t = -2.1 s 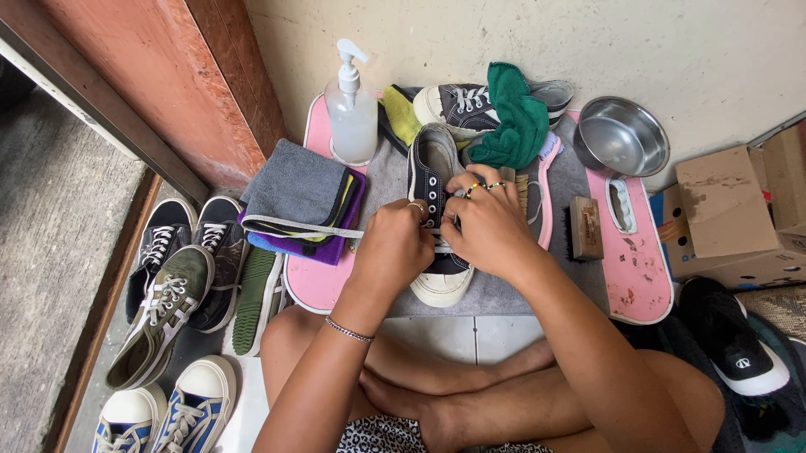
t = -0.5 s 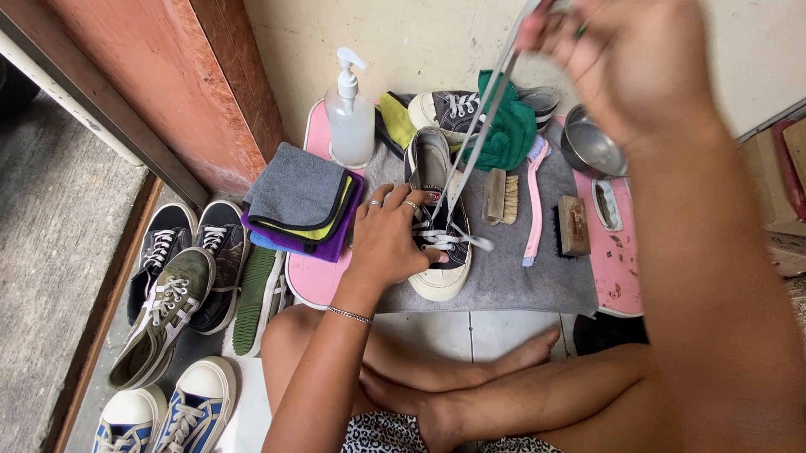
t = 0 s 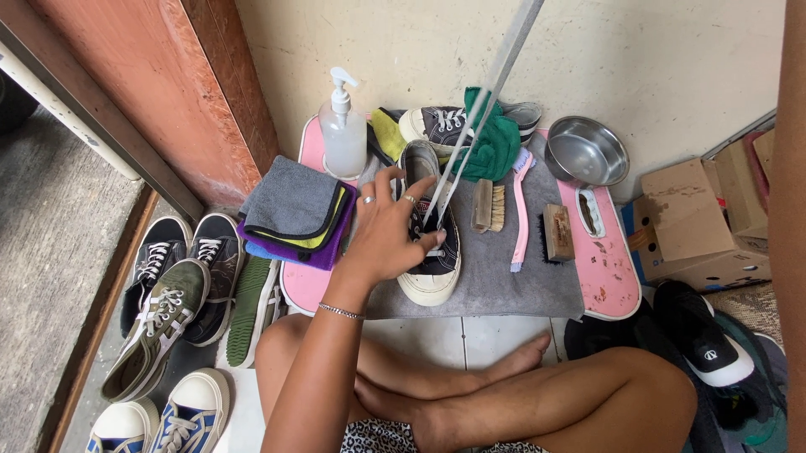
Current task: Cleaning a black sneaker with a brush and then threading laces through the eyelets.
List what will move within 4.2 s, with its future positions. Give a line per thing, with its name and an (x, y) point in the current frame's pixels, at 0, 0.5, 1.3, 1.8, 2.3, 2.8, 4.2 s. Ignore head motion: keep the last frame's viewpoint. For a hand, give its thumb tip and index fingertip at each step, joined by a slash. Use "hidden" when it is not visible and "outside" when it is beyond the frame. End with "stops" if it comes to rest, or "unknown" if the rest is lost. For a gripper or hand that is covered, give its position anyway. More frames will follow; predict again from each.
white shoelace: (444, 157) (434, 151) (437, 165) (416, 187) (418, 184) (442, 187) (453, 184)
left hand: (440, 244)/(429, 188) (445, 182)/(447, 191) (443, 159)/(426, 124) (454, 286)/(416, 216) (425, 254)/(425, 237) (428, 190)/(443, 172) (440, 153)/(438, 150)

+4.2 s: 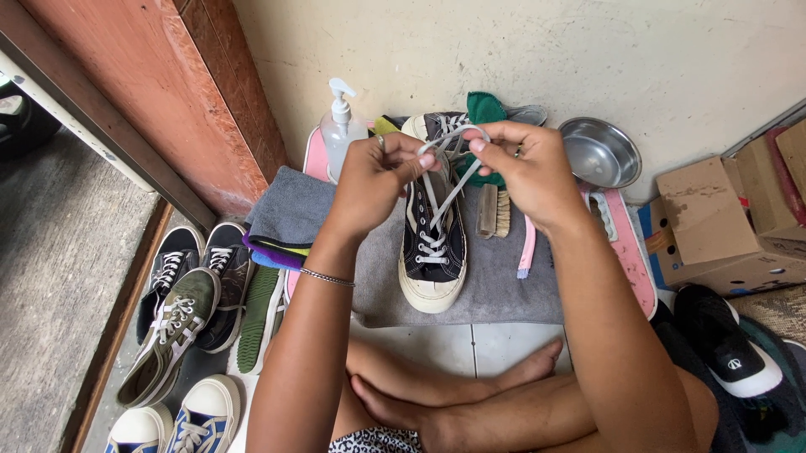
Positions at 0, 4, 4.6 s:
white shoelace: (443, 189) (435, 239) (433, 240)
left hand: (429, 158)/(428, 155) (87, 102)/(92, 92) (409, 231)/(415, 226)
right hand: (474, 142)/(471, 134) (773, 141)/(771, 139) (469, 229)/(463, 226)

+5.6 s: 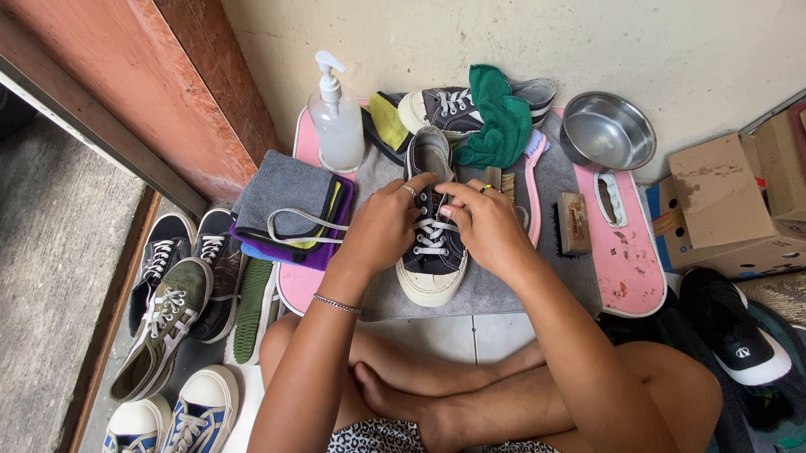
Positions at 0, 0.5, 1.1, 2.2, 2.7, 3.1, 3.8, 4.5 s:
white shoelace: (429, 233) (429, 230) (425, 229) (452, 175) (459, 170) (463, 167) (435, 198) (434, 204)
left hand: (414, 213)/(435, 175) (413, 213)/(416, 184) (415, 214)/(411, 187) (445, 263)/(425, 189) (445, 240)/(426, 186) (440, 170)/(441, 176) (418, 224)/(432, 220) (423, 210)/(428, 217)
right hand: (448, 211)/(439, 194) (451, 210)/(440, 208) (439, 212)/(431, 220) outside unknown

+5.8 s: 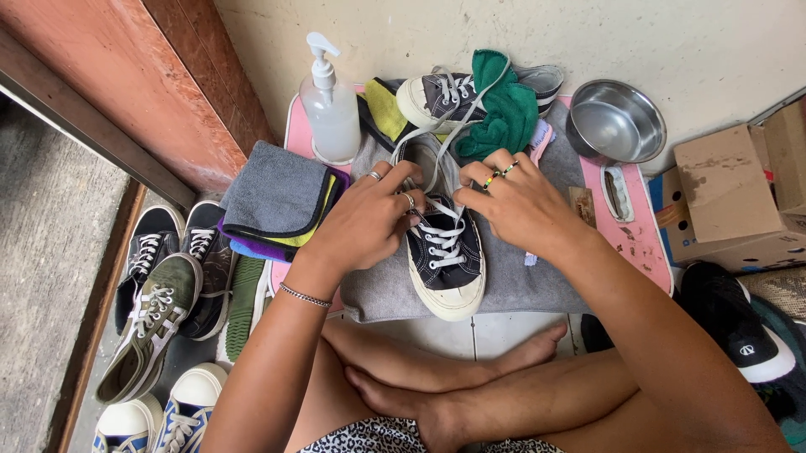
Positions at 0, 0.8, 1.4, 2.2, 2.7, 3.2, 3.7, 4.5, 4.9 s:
white shoelace: (438, 208) (443, 208) (450, 225) (445, 229) (433, 203) (422, 202) (418, 187) (429, 225) (432, 223)
left hand: (420, 219)/(414, 217) (423, 222)/(427, 210) (436, 208)/(444, 207) (451, 198)/(443, 211) (423, 207)/(421, 186) (412, 206)/(405, 177) (418, 199)/(402, 191) (418, 226)/(424, 224) (421, 232)/(418, 226)
right hand: (483, 197)/(469, 200) (463, 206)/(460, 194) (461, 233)/(461, 228) (461, 228)/(459, 205) (447, 204)/(450, 199) (435, 202)/(432, 194) (424, 197)/(426, 203) (438, 228)/(444, 227) (442, 215)/(441, 208)

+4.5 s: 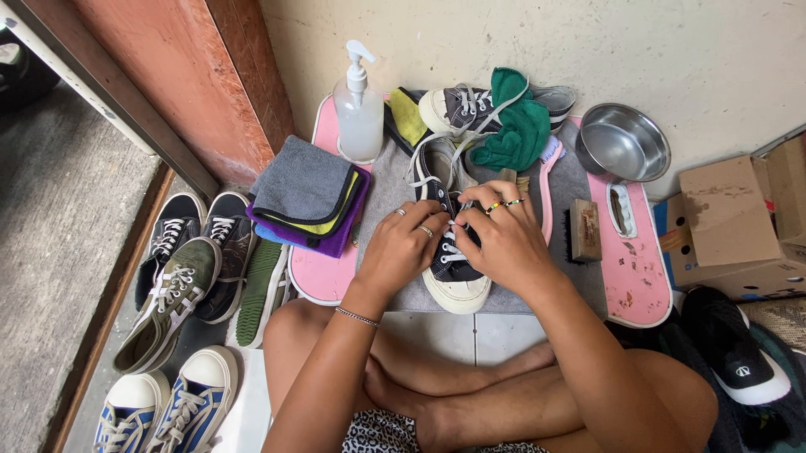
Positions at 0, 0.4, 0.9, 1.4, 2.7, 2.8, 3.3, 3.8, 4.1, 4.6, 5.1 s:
black sneaker with cream toe cap: (450, 228) (451, 229) (453, 229) (456, 225) (476, 257) (472, 220) (460, 186) (462, 227) stops
white shoelace: (451, 223) (453, 222) (450, 213) (454, 209) (469, 140) (471, 195) (471, 175) (458, 201) (458, 196) (470, 186) (479, 180)
left hand: (441, 223)/(447, 221) (443, 228)/(440, 223) (437, 228)/(442, 226) (443, 230)/(445, 220) (522, 223)/(538, 225) (544, 246)/(561, 245) (581, 318)/(627, 304) (441, 192)/(439, 170) (441, 191)/(441, 167) (448, 184)/(442, 158) (476, 188)/(487, 185)
right hand: (459, 227)/(465, 226) (464, 215)/(463, 209) (454, 207)/(450, 211) (456, 201)/(450, 204) (491, 202)/(470, 184) (481, 194)/(480, 177) (481, 197)/(481, 185) (483, 195)/(481, 190) (460, 207)/(475, 196) (479, 179)/(480, 184) (498, 153)/(486, 156)

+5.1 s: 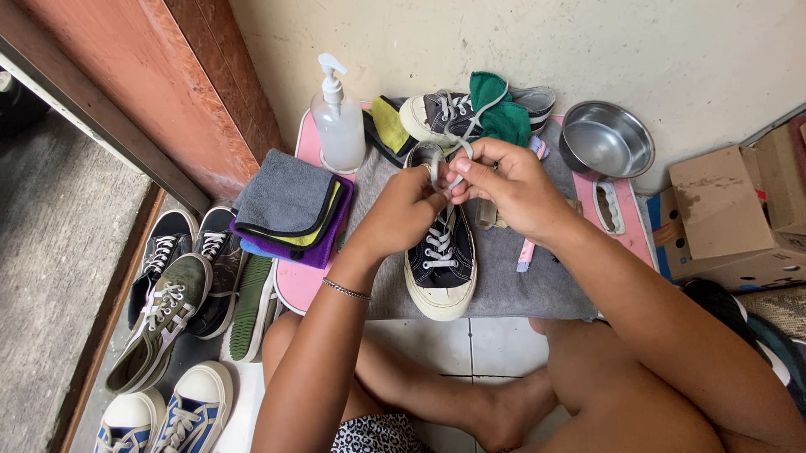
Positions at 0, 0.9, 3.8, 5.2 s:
white shoelace: (445, 189) (439, 226) stops
left hand: (442, 197)/(454, 193) (161, 141)/(191, 136) (19, 159)/(35, 156) (421, 222)/(409, 213)
right hand: (458, 161)/(449, 165) (745, 68)/(717, 69) (779, 142)/(762, 132) (467, 222)/(463, 223)

